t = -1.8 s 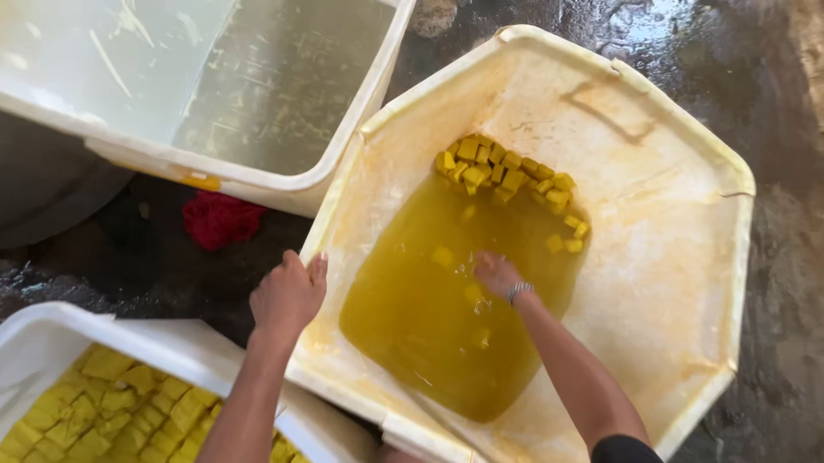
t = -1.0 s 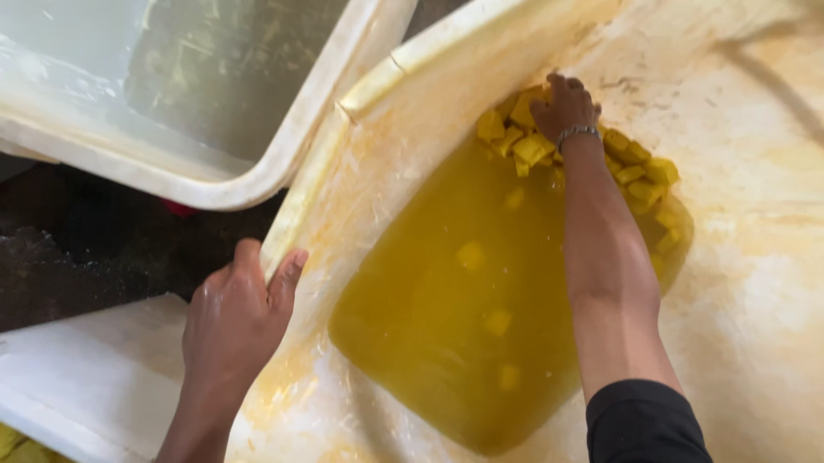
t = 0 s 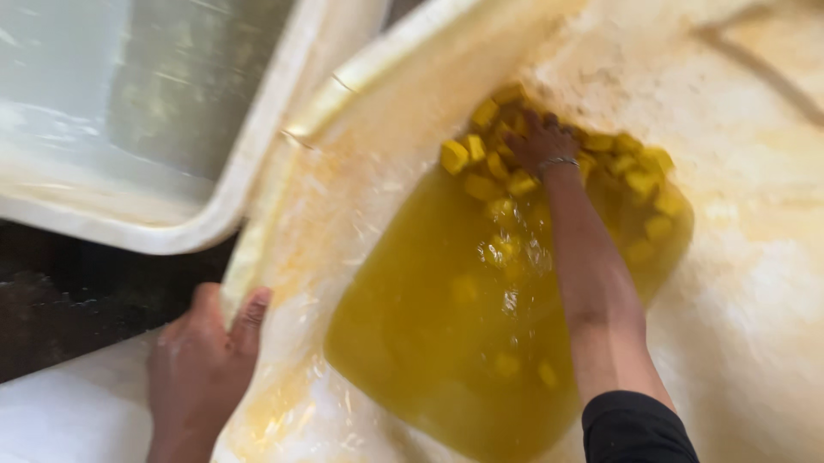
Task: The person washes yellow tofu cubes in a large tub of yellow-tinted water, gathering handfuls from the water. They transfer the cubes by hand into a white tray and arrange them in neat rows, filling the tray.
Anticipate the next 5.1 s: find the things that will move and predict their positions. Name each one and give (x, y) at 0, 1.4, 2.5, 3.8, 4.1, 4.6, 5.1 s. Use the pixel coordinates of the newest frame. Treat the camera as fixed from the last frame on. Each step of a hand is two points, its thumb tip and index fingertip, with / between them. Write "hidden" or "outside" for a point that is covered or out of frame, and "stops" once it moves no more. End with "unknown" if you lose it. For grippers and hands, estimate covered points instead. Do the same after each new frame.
large stained cream plastic tub: (528, 251) (534, 267) (499, 285) stops
handful of yellow tofu cubes: hidden hidden hidden (444, 341) (419, 370) (397, 377) (385, 352)
left hand: (267, 294)/(228, 317) (237, 297)/(197, 323) (411, 264)/(383, 257) (460, 309)/(435, 309) (435, 345)/(424, 326) (418, 350)/(403, 339) (405, 323)/(390, 328)
right hand: (505, 137)/(527, 108) (598, 164)/(612, 152) (526, 199)/(539, 203) (459, 335)/(461, 330) (431, 344)/(409, 361) (430, 341)/(393, 357) (414, 313)/(365, 323)

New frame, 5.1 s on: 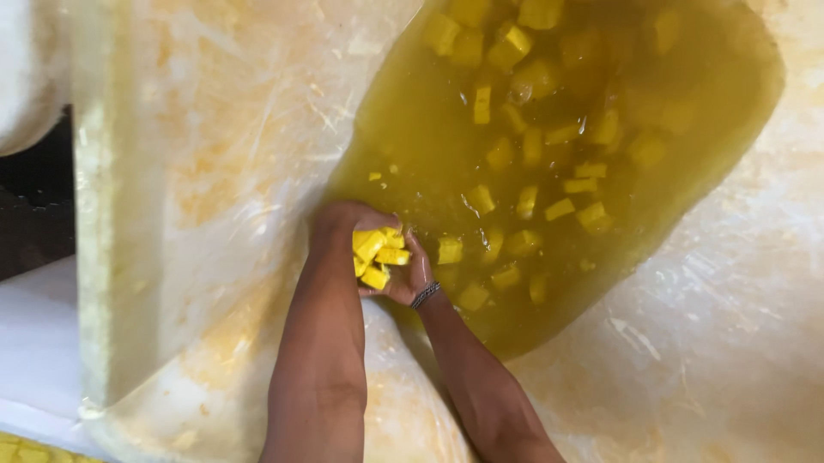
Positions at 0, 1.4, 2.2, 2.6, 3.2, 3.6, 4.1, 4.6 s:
handful of yellow tofu cubes: (379, 255) outside hidden hidden hidden hidden hidden hidden
handful of yellow tofu cubes: hidden hidden hidden hidden (513, 241) (482, 288) (468, 304) (441, 287)
left hand: (400, 225)/(384, 229) outside/(263, 457) (408, 170)/(374, 142) (463, 155)/(426, 139) (494, 216)/(461, 219) (471, 245)/(450, 238) (458, 260)/(440, 244) (440, 243)/(425, 229)
right hand: (408, 214)/(353, 225) outside/(243, 432) (678, 117)/(735, 78) (595, 116)/(642, 74) (515, 224)/(517, 216) (500, 259)/(489, 278) (510, 274)/(477, 294) (471, 250)/(438, 260)

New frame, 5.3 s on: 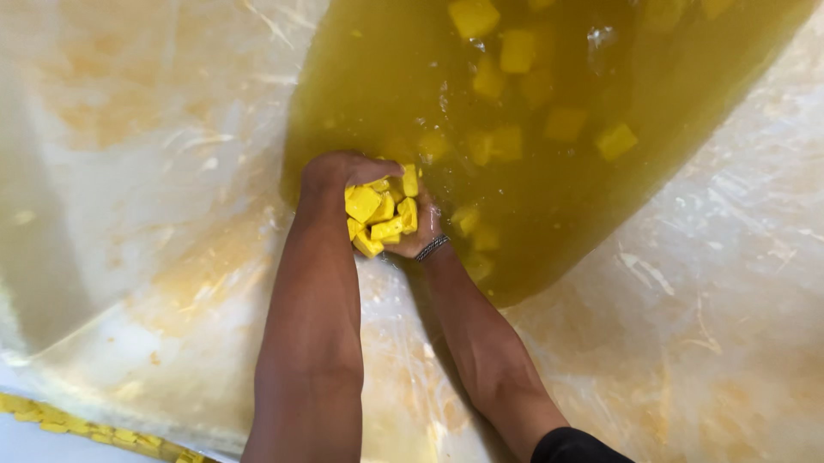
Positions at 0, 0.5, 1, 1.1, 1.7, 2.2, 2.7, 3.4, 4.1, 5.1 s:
handful of yellow tofu cubes: (382, 211) (288, 233) outside outside outside hidden hidden hidden hidden hidden
handful of yellow tofu cubes: hidden hidden hidden hidden hidden hidden (451, 161) (405, 190) (389, 220) (376, 226)
left hand: (405, 173)/(379, 163) (336, 124)/(278, 97) outside outside (168, 439)/(173, 421) (334, 125)/(329, 122) (454, 86)/(437, 39) (400, 140)/(380, 117) (386, 172)/(366, 167) (381, 181)/(365, 178)
right hand: (413, 157)/(355, 164) (375, 107)/(283, 105) outside outside outside/(226, 450) (597, 106)/(628, 79) (514, 126)/(536, 116) (445, 155)/(407, 170) (426, 175)/(393, 185) (419, 180)/(371, 195)

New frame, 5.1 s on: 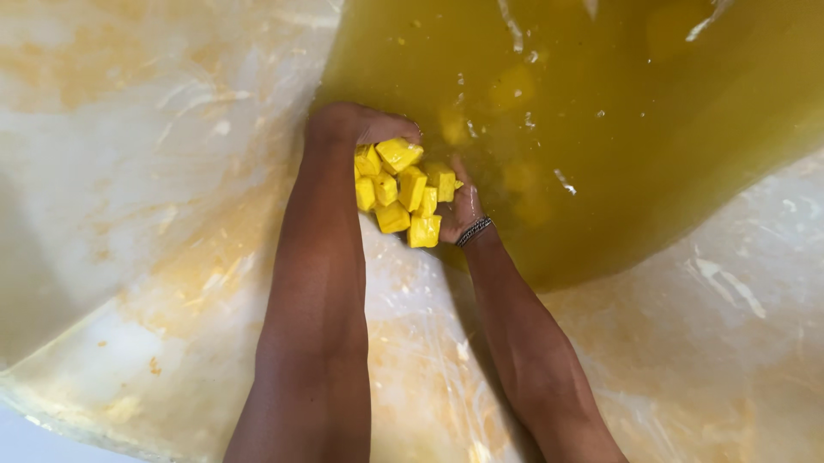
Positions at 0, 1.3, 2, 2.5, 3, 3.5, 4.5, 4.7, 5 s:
handful of yellow tofu cubes: (403, 190) outside outside hidden hidden hidden hidden hidden hidden
handful of yellow tofu cubes: hidden hidden hidden hidden hidden hidden (468, 185) (471, 207) (457, 212)
left hand: (413, 141)/(393, 136) outside/(55, 343) (203, 431)/(230, 393) (389, 62)/(382, 48) (497, 21)/outside (572, 13)/outside (464, 156)/(445, 139) (471, 169)/(452, 147) (460, 157)/(446, 145)
right hand: (455, 142)/(400, 156) (68, 319)/(37, 280) (159, 357)/(170, 300) (727, 43)/(775, 9) outside (613, 12)/outside (504, 173)/(503, 182) (513, 164)/(496, 170) (482, 179)/(462, 188)

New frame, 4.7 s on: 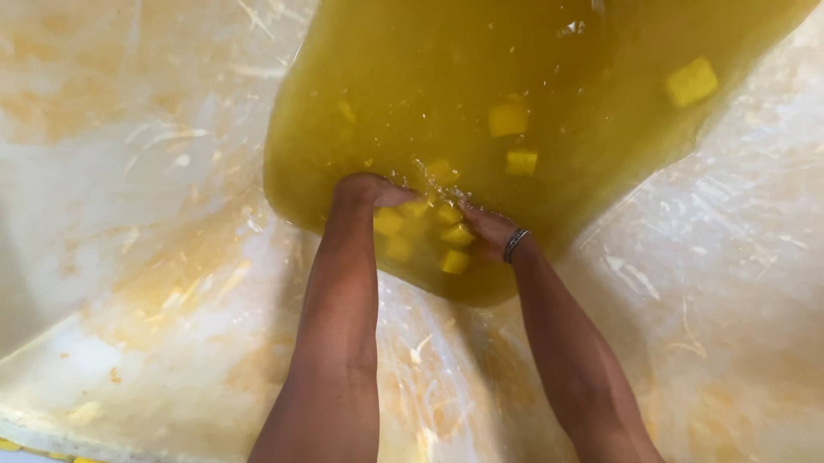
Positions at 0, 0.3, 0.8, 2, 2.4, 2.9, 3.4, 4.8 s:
handful of yellow tofu cubes: (420, 231) (408, 237) (402, 244) (347, 213) (287, 214) outside (249, 428) hidden
left hand: (418, 198)/(400, 180) (407, 187)/(395, 178) (399, 204)/(391, 185) (364, 176)/(338, 175) (309, 137)/(266, 135) outside (185, 458)/(189, 418) outside
right hand: (452, 190)/(440, 198) (427, 205)/(411, 215) (418, 204)/(398, 218) (382, 144)/(323, 158) (335, 104)/(245, 103) outside/(94, 432) (167, 423)/(162, 380) (276, 364)/(272, 335)

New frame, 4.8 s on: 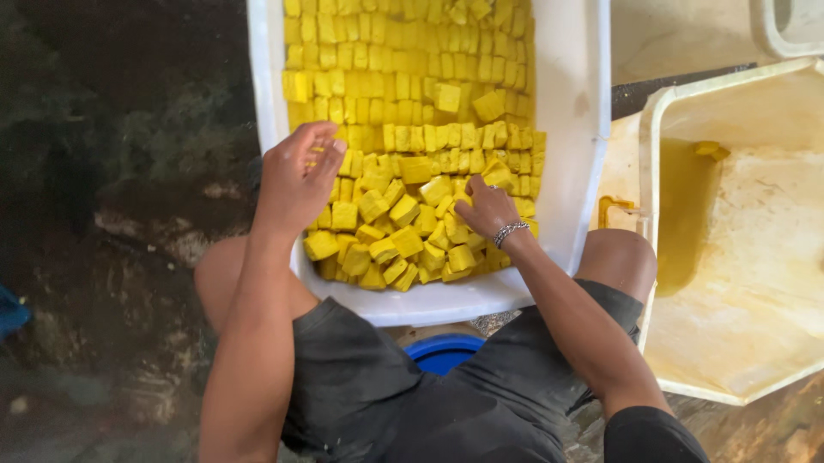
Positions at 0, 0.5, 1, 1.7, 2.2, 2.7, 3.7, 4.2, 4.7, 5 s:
small stack of yellow tofu cubes: (492, 180) (441, 149) (426, 143) (485, 178) (347, 134) (360, 144) (360, 137) stops
yellow tofu cube: (296, 86) (296, 86) (296, 86) (321, 70) (339, 59) hidden hidden (332, 131) stops
few yellow tofu cubes: hidden hidden hidden hidden hidden hidden (478, 185) (462, 210) (484, 189) (485, 167)
yellow tofu cube: hidden hidden hidden hidden hidden hidden (402, 209) (402, 209) (400, 182) (415, 191)
left hand: (342, 139)/(334, 124) (317, 110)/(319, 104) (272, 98)/(279, 98) (310, 118)/(299, 98) (333, 75)/(323, 47) (355, 135)/(348, 126) (347, 116)/(338, 91) (378, 189)/(387, 173) (400, 191)/(392, 161) (423, 201)/(422, 184)
right hand: (462, 202)/(475, 189) (429, 164)/(450, 146) (427, 161)/(443, 131) (476, 202)/(493, 175) (372, 149)/(350, 126) (384, 153)/(357, 128) (466, 204)/(478, 185) (446, 221)/(472, 202) (469, 207)/(490, 179) (467, 188)/(493, 150)

